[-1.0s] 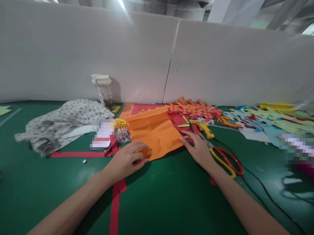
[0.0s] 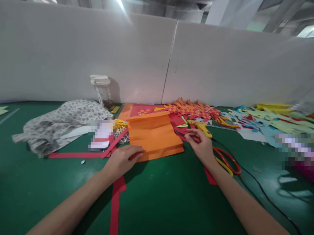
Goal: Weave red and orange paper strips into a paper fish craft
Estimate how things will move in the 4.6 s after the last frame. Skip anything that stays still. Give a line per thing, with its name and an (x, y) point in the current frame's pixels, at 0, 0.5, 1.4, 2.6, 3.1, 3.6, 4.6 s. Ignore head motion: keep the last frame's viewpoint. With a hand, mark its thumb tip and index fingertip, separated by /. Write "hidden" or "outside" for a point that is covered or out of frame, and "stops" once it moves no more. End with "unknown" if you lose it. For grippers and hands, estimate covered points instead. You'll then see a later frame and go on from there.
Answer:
purple metal tweezers: (181, 134) (181, 135) (164, 161) (166, 159) (166, 159) (166, 159) (184, 137)
left hand: (141, 153)/(144, 151) (142, 155)/(145, 153) (142, 156)/(149, 154) (145, 159)/(150, 156) stops
right hand: (186, 135)/(186, 132) (186, 138)/(182, 134) (170, 157)/(163, 159) (171, 162)/(160, 154) unknown

